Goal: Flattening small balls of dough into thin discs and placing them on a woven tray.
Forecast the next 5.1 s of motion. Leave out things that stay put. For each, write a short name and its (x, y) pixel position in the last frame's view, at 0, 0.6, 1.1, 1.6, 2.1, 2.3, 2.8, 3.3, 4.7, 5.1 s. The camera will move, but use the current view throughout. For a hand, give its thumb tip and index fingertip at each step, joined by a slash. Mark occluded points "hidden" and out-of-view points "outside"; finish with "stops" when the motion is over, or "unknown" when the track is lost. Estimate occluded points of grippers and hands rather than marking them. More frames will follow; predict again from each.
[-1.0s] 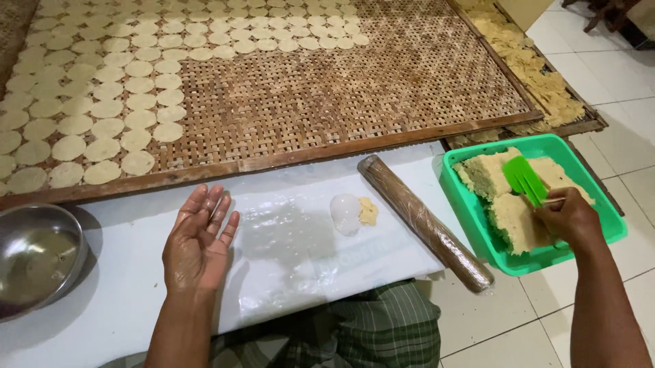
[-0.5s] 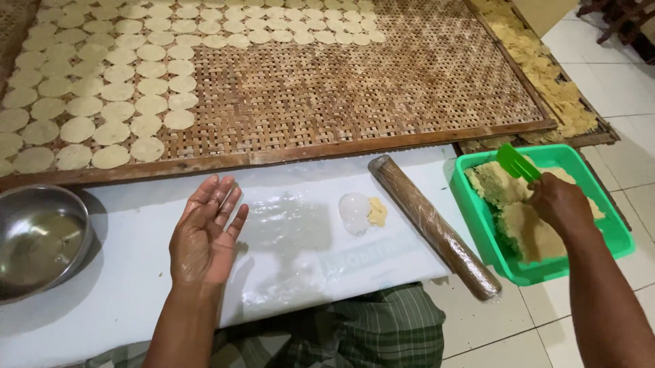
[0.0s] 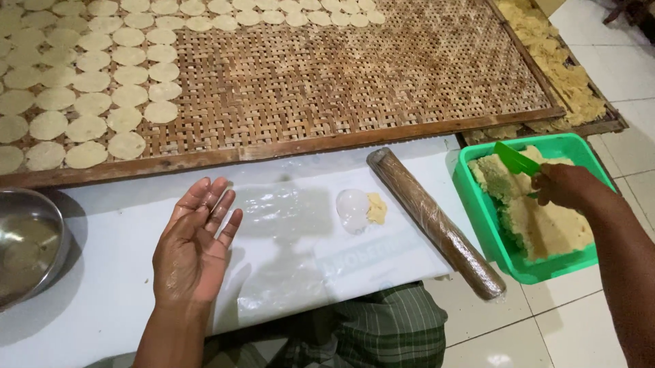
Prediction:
green plastic spatula: (524, 165) (530, 165) (514, 169) (527, 177) (514, 178) (523, 172) (531, 180) (514, 175) (521, 180) (517, 173)
left hand: (203, 209)/(205, 184) (209, 210)/(212, 187) (211, 216)/(217, 192) (210, 219)/(218, 194) (217, 219)/(227, 194) (220, 219)/(228, 195) (232, 211)/(239, 193) (237, 214)/(244, 193) (248, 216)/(257, 196) (248, 214)/(257, 194)
right hand: (539, 193)/(539, 187) (547, 179)/(551, 188) (526, 186)/(537, 198) (547, 195)/(551, 199) (534, 211)/(536, 205) (542, 196)/(541, 195) (553, 196)/(548, 201) (541, 198)/(531, 192) (525, 186)/(546, 203) (520, 182)/(531, 177)

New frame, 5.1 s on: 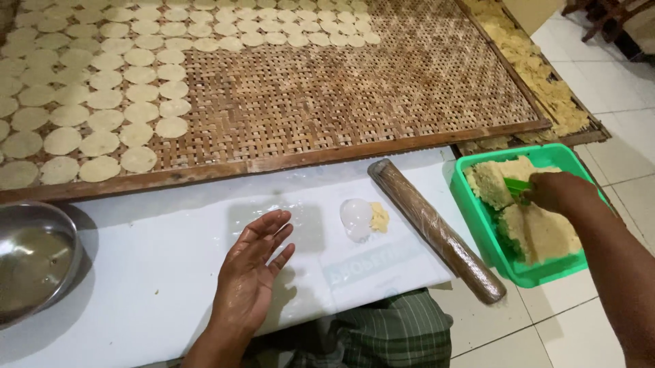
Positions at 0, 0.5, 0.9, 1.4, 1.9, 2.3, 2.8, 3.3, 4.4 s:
green plastic spatula: (520, 187) (516, 188) (513, 190) (519, 193) (513, 191) (507, 178) (525, 197) (501, 190) (372, 229)
chunk of pale yellow dough: (488, 184) (486, 183) (485, 184) (489, 182) (484, 185) (482, 178) (505, 176) (486, 174) (347, 215)
left hand: (270, 236)/(276, 214) (269, 236)/(275, 214) (268, 239)/(274, 215) (268, 238)/(274, 215) (268, 238)/(273, 216) (268, 237)/(274, 213) (270, 234)/(276, 211) (270, 231)/(277, 213) (220, 221)/(227, 195)
right hand: (523, 196)/(534, 191) (521, 192)/(525, 194) (518, 189)/(524, 205) (525, 192)/(533, 210) (519, 194)/(526, 202) (491, 184)/(519, 187) (518, 184)/(522, 206) (496, 182)/(508, 202) (364, 216)/(366, 228)

